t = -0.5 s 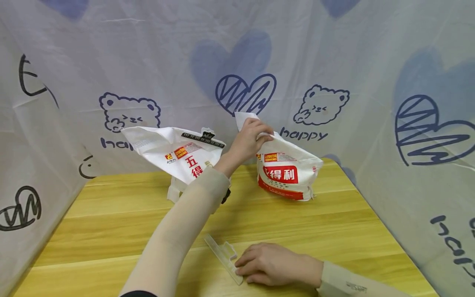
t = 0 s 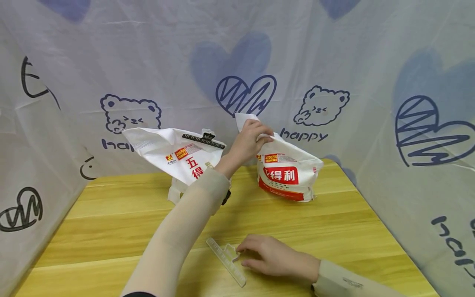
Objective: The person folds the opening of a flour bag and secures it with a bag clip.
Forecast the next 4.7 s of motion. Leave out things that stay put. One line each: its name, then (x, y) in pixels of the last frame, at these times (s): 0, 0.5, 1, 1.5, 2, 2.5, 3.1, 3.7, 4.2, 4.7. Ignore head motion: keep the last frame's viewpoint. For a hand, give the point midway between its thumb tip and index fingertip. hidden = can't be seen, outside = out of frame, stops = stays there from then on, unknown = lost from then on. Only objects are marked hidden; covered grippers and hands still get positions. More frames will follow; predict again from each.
translucent white bag clip: (226, 261) (226, 261) (227, 261) (227, 260) (233, 256) (244, 238) (260, 212) (282, 192) (300, 179) (316, 166)
right hand: (237, 252) (230, 240) (228, 244) (228, 244) (232, 240) (243, 226) (262, 204) (284, 187) (303, 175) (318, 165)

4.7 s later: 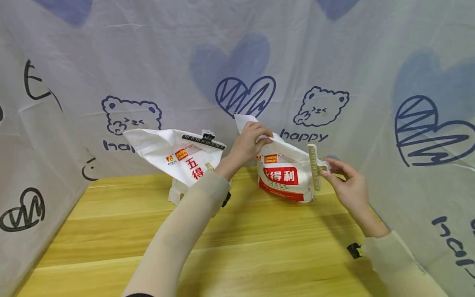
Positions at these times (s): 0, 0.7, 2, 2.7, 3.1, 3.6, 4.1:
translucent white bag clip: (315, 167) (318, 148) (300, 146) (297, 150) stops
right hand: (318, 165) (322, 147) (303, 145) (298, 147) (296, 149) (292, 150) (293, 147)

